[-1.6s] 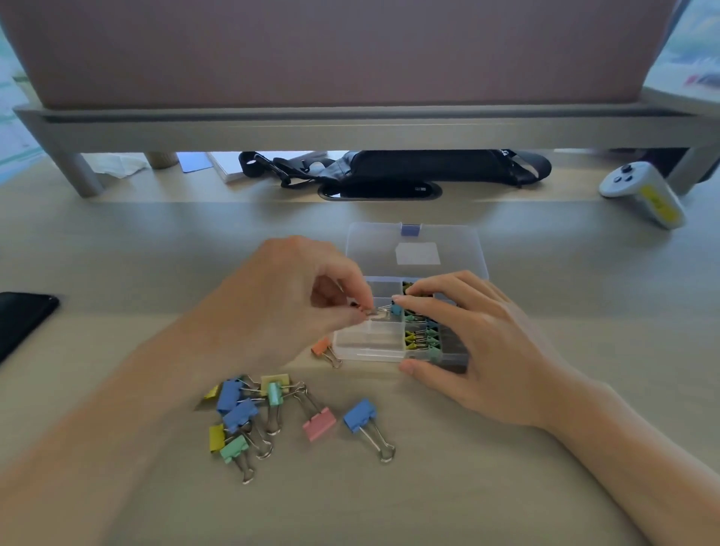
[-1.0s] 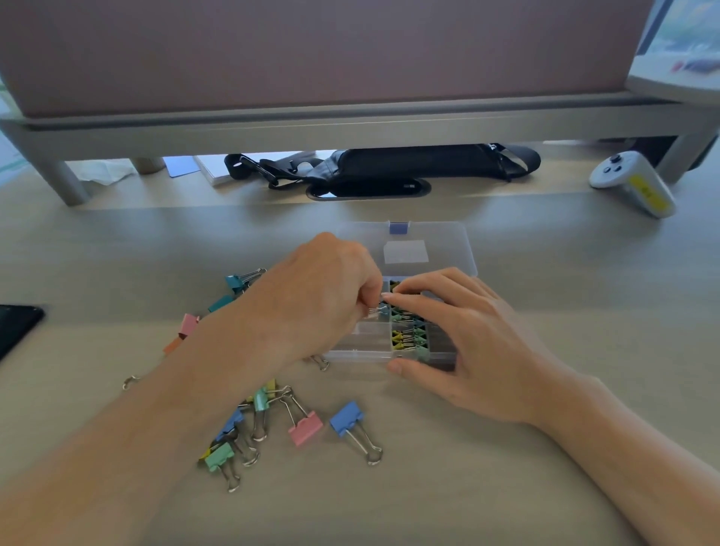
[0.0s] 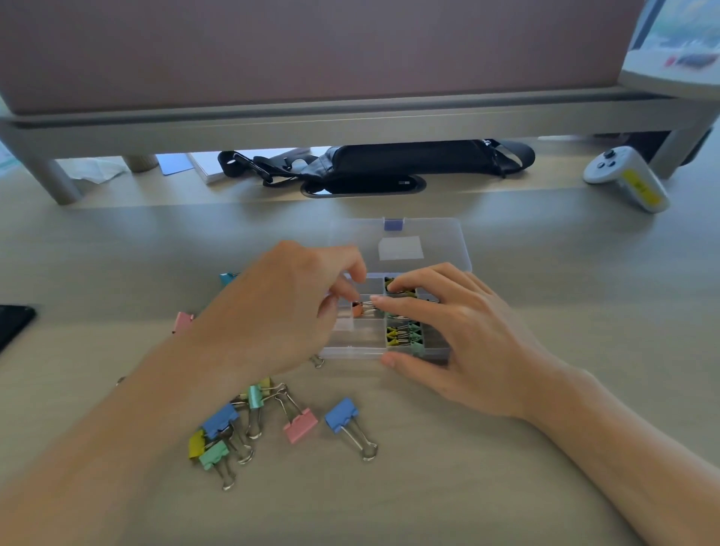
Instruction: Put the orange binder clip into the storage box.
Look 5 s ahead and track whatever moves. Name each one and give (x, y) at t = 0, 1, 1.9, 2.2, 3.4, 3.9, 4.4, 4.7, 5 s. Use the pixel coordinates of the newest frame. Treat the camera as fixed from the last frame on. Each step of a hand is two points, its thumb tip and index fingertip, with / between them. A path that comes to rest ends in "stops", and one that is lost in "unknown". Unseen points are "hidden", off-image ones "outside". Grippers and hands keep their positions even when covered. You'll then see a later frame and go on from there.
small mint green binder clip: (254, 402) (256, 387) (332, 288) (335, 283) (372, 305) (374, 308) stops
left hand: (332, 292)/(363, 279) (278, 410)/(270, 377) (348, 304)/(344, 291) (344, 297)/(349, 285) (360, 306)/(354, 287) (362, 307)/(358, 287) (342, 291)/(340, 279) (270, 322)/(278, 322) (242, 352)/(256, 349)
right hand: (384, 350)/(378, 301) (386, 349)/(377, 298) (378, 358)/(361, 296) (378, 357)/(361, 296) (386, 302)/(382, 295) (393, 307)/(377, 307) (396, 311)/(382, 305) (393, 316)/(381, 304) (392, 319)/(379, 306)

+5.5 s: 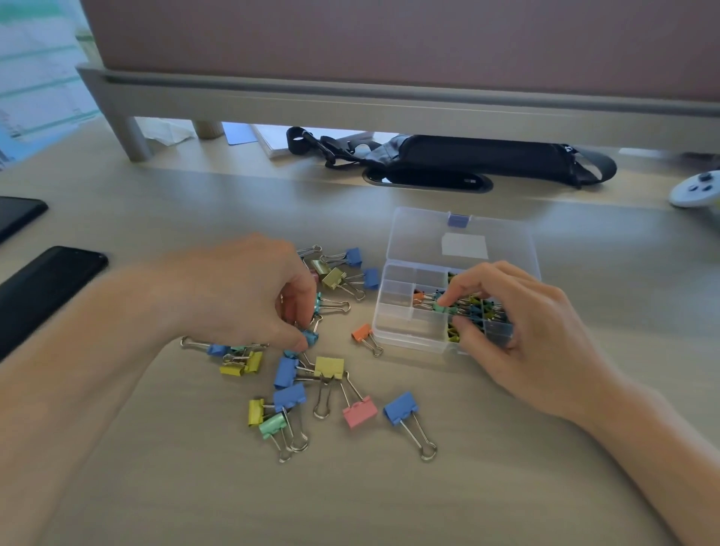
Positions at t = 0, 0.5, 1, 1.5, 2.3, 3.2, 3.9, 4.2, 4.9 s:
small light blue binder clip: (308, 337) (324, 335) (349, 337) (351, 331) (400, 264) (430, 287) (434, 303) (432, 303) (424, 303)
left hand: (317, 346)/(305, 329) (323, 342)/(320, 321) (347, 343)/(338, 337) (350, 332)/(367, 314) (402, 268)/(407, 270) (435, 295)/(439, 284) (431, 302)/(434, 300) (429, 298)/(433, 298) (406, 309)/(421, 299)

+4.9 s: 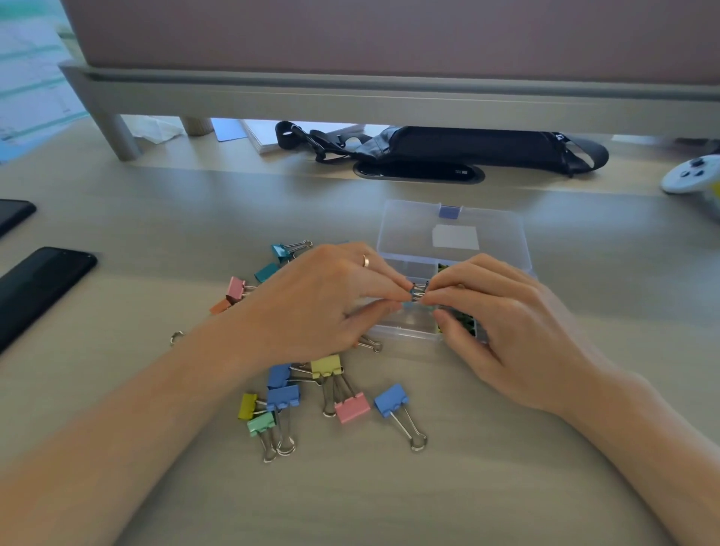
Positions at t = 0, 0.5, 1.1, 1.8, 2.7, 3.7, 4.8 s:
small yellow binder clip: (242, 361) (242, 361) (242, 361) (242, 361) (358, 292) (430, 285) (426, 299)
left hand: (396, 302)/(411, 291) (400, 302)/(408, 299) (404, 288)/(415, 291) (275, 171)/(316, 207) (315, 188)/(343, 218) (409, 293)/(415, 265) (407, 293)/(421, 284)
right hand: (443, 309)/(428, 303) (443, 309)/(428, 299) (452, 289)/(442, 279) (302, 292)/(282, 277) (356, 288)/(352, 277) (438, 280)/(440, 278) (436, 301)/(432, 295)

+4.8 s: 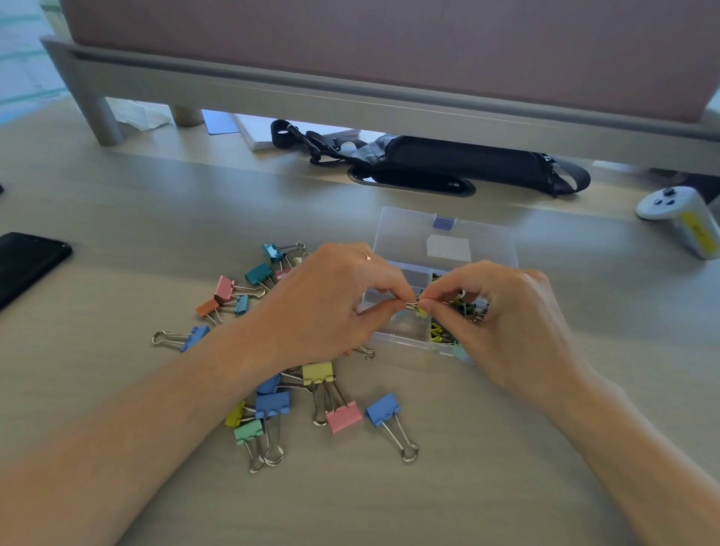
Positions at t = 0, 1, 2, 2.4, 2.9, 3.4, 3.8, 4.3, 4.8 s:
small yellow binder clip: (420, 308) (422, 304) (434, 285) (423, 304) (422, 309) (427, 317) (426, 322) stops
small light blue binder clip: (286, 349) (286, 349) (286, 349) (286, 349) (286, 349) (286, 349) (286, 349) (286, 349) (311, 332)
left hand: (402, 302)/(416, 294) (402, 304)/(412, 281) (423, 305)/(422, 308) (420, 300)/(419, 316) (403, 292)/(407, 285) (405, 310)/(422, 293) (403, 307)/(415, 287) (288, 352)/(303, 335) (309, 334)/(308, 323)
right hand: (429, 311)/(426, 304) (423, 296)/(429, 300) (439, 276)/(439, 279) (424, 295)/(431, 300) (424, 303)/(429, 308) (438, 321)/(425, 306) (435, 335)/(433, 290) (446, 327)/(445, 282) (460, 329)/(454, 289)

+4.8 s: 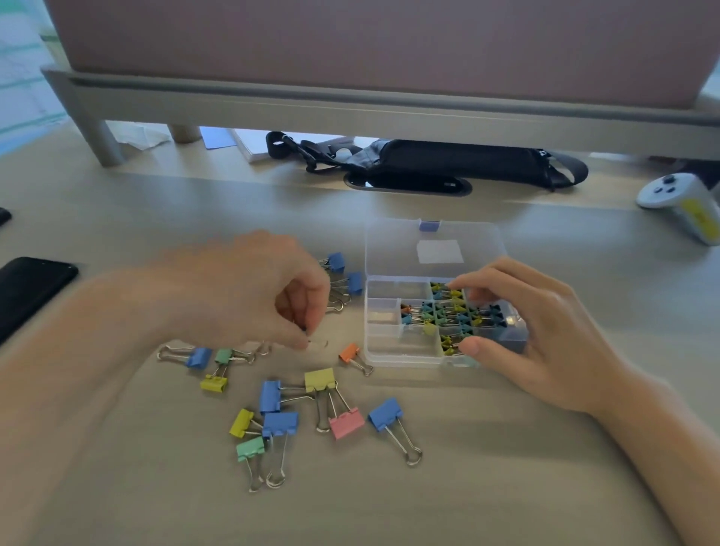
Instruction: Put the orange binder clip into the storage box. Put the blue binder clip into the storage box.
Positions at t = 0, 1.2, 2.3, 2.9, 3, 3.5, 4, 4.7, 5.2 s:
small light blue binder clip: (312, 340) hidden (387, 262) (386, 293) (386, 293) (391, 302) (395, 305) (399, 309) (393, 306)
left hand: (309, 343)/(307, 332) (360, 293)/(383, 297) (382, 259)/(388, 257) (368, 300)/(374, 274) (370, 299)/(376, 275) (374, 299)/(384, 287) (378, 293)/(384, 273) (405, 303)/(383, 296) (368, 372)/(356, 333)
right hand: (459, 330)/(451, 290) (451, 326)/(444, 288) (392, 280)/(397, 261) (391, 298)/(395, 290) (392, 298)/(393, 291) (401, 300)/(392, 294) (417, 302)/(405, 293) (415, 304)/(392, 306) (415, 303)/(399, 304)

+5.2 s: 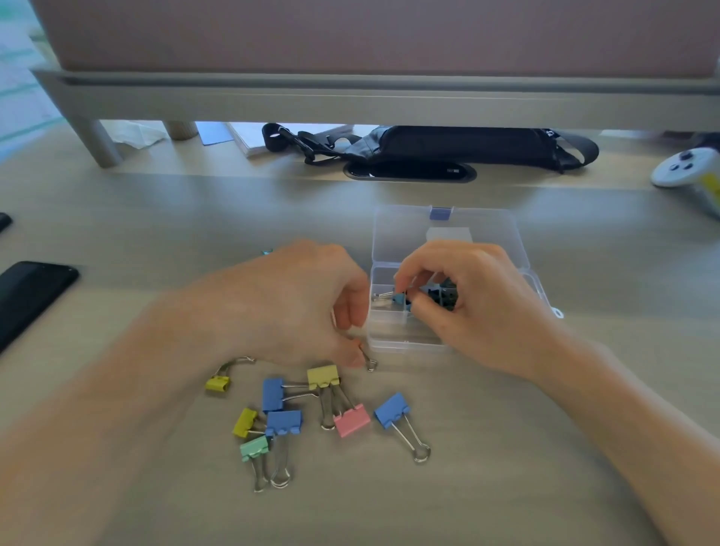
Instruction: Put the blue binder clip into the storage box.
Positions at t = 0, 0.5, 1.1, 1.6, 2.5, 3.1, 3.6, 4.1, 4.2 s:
small orange binder clip: (360, 348) (350, 337) (376, 390) (372, 361) (383, 320) (390, 298) (385, 297) stops
left hand: (372, 367)/(359, 328) (352, 344)/(352, 331) (385, 407)/(388, 379) (376, 367)/(387, 361) (377, 272)/(387, 278) (383, 296)/(385, 271) (381, 277)/(391, 260) (320, 253)/(326, 255) (318, 263)/(326, 269)
right hand: (420, 295)/(402, 297) (408, 290)/(398, 279) (418, 294)/(394, 294) (424, 297)/(395, 295) (429, 299)/(400, 294) (424, 299)/(397, 300) (422, 296)/(397, 306) stops

